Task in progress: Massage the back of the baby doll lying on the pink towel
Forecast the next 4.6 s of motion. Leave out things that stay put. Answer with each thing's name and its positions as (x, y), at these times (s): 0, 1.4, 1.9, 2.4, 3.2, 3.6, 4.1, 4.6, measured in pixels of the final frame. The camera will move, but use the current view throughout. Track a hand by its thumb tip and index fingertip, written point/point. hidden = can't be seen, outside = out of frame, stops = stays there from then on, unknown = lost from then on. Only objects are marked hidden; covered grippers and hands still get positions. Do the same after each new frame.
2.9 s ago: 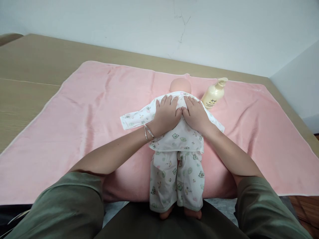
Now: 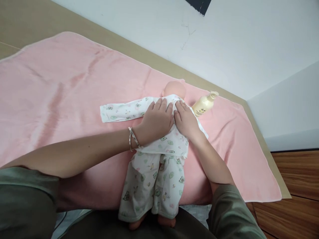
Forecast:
left hand: (172, 115)/(172, 104) (168, 111)/(170, 106) (168, 112)/(171, 113) (167, 109)/(169, 112) (169, 110)/(172, 104) stops

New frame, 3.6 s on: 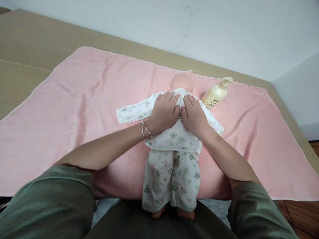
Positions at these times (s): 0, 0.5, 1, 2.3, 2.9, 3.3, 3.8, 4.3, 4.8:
left hand: (177, 105)/(180, 98) (178, 105)/(180, 99) (178, 105)/(180, 99) (180, 111)/(179, 105) (181, 111)/(181, 102) (179, 107)/(178, 103) (179, 108)/(179, 103) (181, 111)/(181, 101) (177, 106)/(179, 96)
right hand: (182, 107)/(181, 96) (182, 107)/(181, 97) (182, 107)/(181, 97) (184, 106)/(185, 98) (187, 105)/(184, 108) (185, 110)/(181, 114) (185, 106)/(182, 100) (185, 106)/(185, 97) (185, 107)/(181, 103)

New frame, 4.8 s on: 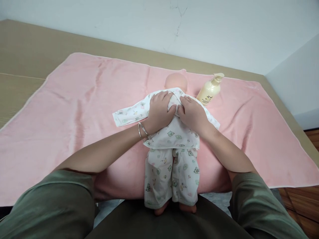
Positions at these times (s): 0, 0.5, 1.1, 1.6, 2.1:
left hand: (172, 105)/(174, 95) (172, 104)/(175, 95) (172, 104)/(175, 95) (172, 105)/(175, 96) (197, 87)/(198, 91)
right hand: (180, 106)/(177, 102) (180, 103)/(173, 94) (178, 104)/(173, 93) (176, 106)/(170, 97) (228, 72)/(224, 57)

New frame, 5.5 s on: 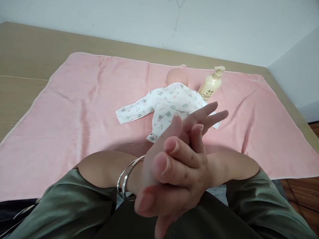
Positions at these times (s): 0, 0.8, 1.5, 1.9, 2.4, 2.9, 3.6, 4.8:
baby doll in white pajamas: (174, 119) (174, 119) (177, 129) stops

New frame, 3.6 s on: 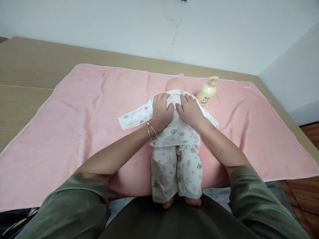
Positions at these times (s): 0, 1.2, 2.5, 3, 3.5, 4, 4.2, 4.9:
left hand: (169, 105)/(172, 96) (176, 110)/(176, 104) (175, 105)/(175, 99) (173, 102)/(175, 101) (172, 103)/(173, 101) (175, 107)/(175, 99) (174, 106)/(174, 100) (173, 104)/(175, 102)
right hand: (177, 103)/(181, 94) (178, 103)/(179, 96) (180, 106)/(178, 101) (174, 109)/(175, 101) (174, 109)/(178, 99) (181, 103)/(180, 95) (180, 105)/(181, 96) (179, 107)/(180, 98)

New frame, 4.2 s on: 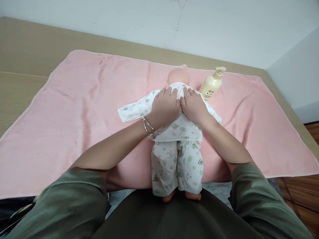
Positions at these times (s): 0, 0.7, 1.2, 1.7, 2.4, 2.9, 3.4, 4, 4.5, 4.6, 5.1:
right hand: (183, 98)/(184, 89) (181, 101)/(183, 91) (183, 95)/(181, 91) (181, 97)/(182, 88) (181, 97)/(181, 87) (180, 97)/(182, 86) (181, 96)/(180, 95) (182, 95)/(185, 93) (183, 99)/(183, 96) (182, 95)/(183, 96) (184, 99)/(182, 98)

